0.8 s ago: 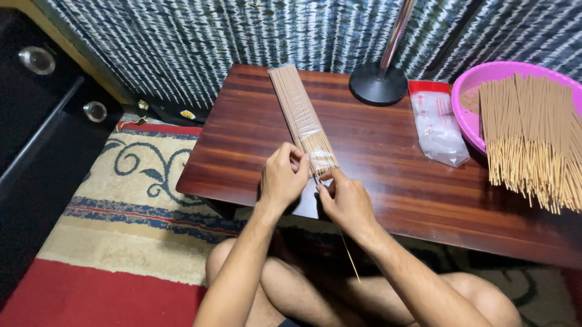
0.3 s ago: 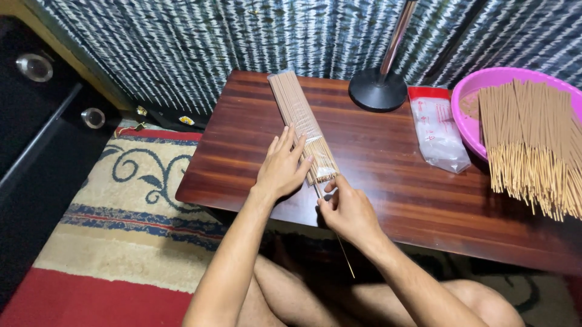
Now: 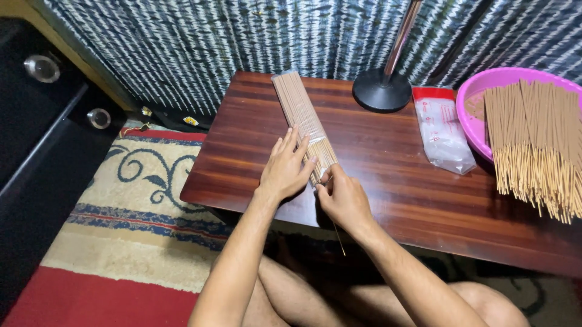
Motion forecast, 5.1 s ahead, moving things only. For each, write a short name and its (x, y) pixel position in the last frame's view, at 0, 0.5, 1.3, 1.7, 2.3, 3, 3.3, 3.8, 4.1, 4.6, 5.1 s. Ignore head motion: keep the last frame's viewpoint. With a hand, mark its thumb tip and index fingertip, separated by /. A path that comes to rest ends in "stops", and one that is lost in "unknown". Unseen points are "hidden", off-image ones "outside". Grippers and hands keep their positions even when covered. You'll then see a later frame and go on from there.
left hand: (315, 160)/(307, 136) (314, 160)/(307, 139) (315, 147)/(308, 126) stops
right hand: (320, 191)/(325, 184) (324, 209)/(329, 209) (320, 195)/(323, 198) (320, 200)/(325, 207) (318, 191)/(326, 200) (322, 194)/(330, 191) (319, 194)/(329, 171) (324, 193)/(335, 160) (322, 191)/(333, 155) (317, 194)/(330, 152) (323, 195)/(330, 151)

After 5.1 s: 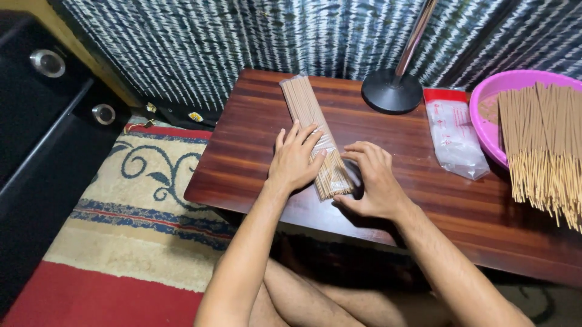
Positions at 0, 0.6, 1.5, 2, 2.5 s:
right hand: (333, 201)/(341, 156) (332, 196)/(329, 169) (325, 195)/(324, 173) (337, 201)/(339, 169) (352, 194)/(357, 160)

